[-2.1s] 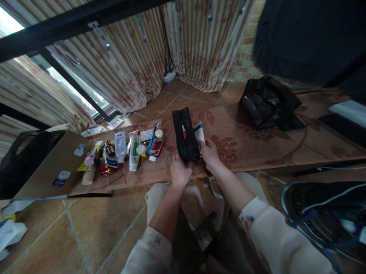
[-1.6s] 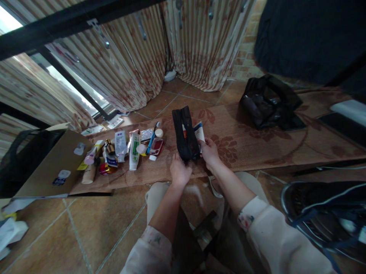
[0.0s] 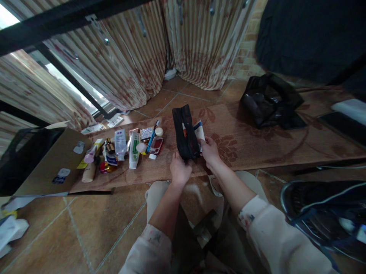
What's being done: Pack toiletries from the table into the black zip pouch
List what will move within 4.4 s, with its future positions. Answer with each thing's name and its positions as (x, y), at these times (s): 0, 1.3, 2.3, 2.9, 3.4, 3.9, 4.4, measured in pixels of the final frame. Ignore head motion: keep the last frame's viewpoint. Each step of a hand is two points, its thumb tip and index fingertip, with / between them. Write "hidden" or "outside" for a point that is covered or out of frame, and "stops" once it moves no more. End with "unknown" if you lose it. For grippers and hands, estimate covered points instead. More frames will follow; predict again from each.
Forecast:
white and blue tube: (200, 133) (205, 118) (207, 128) (211, 131) stops
right hand: (198, 138)/(198, 137) (200, 134)/(203, 126) (200, 134)/(202, 131) (199, 132)/(201, 135) stops

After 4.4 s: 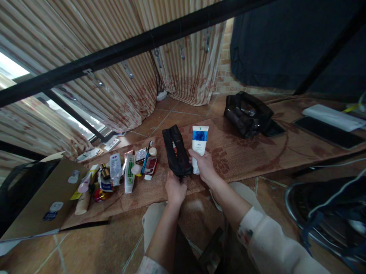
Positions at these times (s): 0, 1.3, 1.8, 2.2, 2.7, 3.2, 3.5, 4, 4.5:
white and blue tube: (199, 148) (198, 147) (198, 148) (199, 147) (198, 147) (198, 147) (198, 147) (199, 150) (203, 158)
right hand: (189, 150)/(191, 152) (188, 150)/(191, 153) (188, 151)/(191, 152) (188, 150)/(191, 152) (188, 151)/(191, 152) (188, 151)/(191, 152) (188, 151)/(191, 153) (189, 152)/(192, 153) (200, 152)/(198, 156)

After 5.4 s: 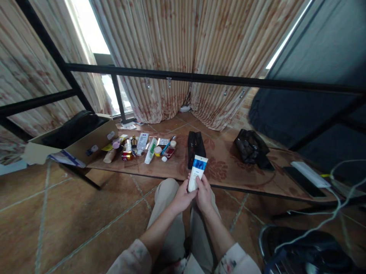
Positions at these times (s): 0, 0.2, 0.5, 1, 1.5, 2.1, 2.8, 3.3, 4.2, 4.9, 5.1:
white and blue tube: (197, 173) (189, 171) (191, 164) (188, 164) (188, 163) (191, 166) (194, 168) (195, 169) (192, 171) stops
left hand: (198, 191)/(197, 183) (195, 187)/(193, 183) (192, 179)/(191, 174) (184, 176)/(186, 169) (192, 184)/(189, 172) (194, 186)/(189, 178) (194, 188)/(191, 180) (195, 191)/(193, 183) (194, 189)/(194, 179) stops
right hand: (197, 178)/(194, 174) (193, 181)/(191, 176) (192, 179)/(189, 174) (188, 181)/(188, 173) (188, 175)/(186, 170) (189, 174)/(184, 172) (192, 173)/(186, 173) (194, 172)/(187, 172) (190, 173)/(186, 174) stops

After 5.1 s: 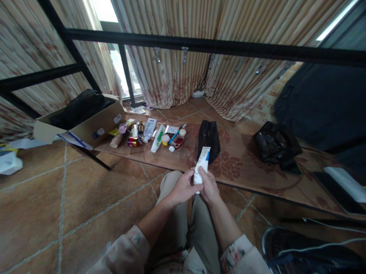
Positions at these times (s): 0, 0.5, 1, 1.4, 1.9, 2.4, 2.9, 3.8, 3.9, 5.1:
white and blue tube: (201, 166) (201, 166) (201, 166) (190, 162) (206, 129) (208, 128) (211, 133) (208, 143) stops
blue toothbrush: (176, 135) (176, 135) (176, 135) (176, 135) (176, 135) (176, 135) (176, 135) (176, 135) (176, 135) (182, 130)
left hand: (202, 185)/(203, 174) (202, 186)/(203, 175) (203, 186)/(202, 177) (196, 176)/(193, 171) (210, 135)/(205, 136) (212, 139)/(207, 134) (214, 139)/(210, 140) (198, 150)/(204, 141) (197, 149)/(204, 141) (182, 132)/(180, 133)
right hand: (199, 168)/(195, 168) (199, 168)/(195, 169) (200, 168)/(194, 169) (202, 170)/(197, 171) (232, 159)/(228, 158) (228, 159)/(226, 158) stops

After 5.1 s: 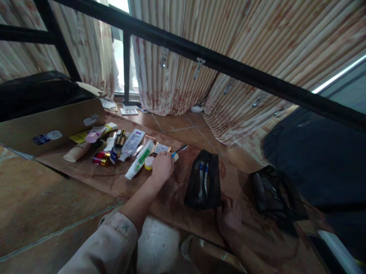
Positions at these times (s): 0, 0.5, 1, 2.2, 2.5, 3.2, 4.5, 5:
blue toothbrush: (174, 154) (181, 157) (187, 156) (185, 151) (186, 151) (187, 153) stops
left hand: (173, 158)/(171, 158) (183, 152)/(186, 155) (191, 160)/(195, 156) (187, 155)/(188, 161) (188, 156)/(189, 162) (189, 157)/(189, 163) stops

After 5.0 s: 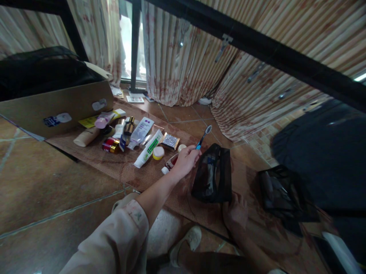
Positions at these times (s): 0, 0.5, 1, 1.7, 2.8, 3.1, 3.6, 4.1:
left hand: (199, 152)/(201, 156) (199, 151)/(201, 156) (200, 150)/(201, 156) (202, 150)/(202, 157) (206, 151)/(200, 161) (207, 152)/(199, 161) (206, 151)/(198, 160) (204, 149)/(201, 157)

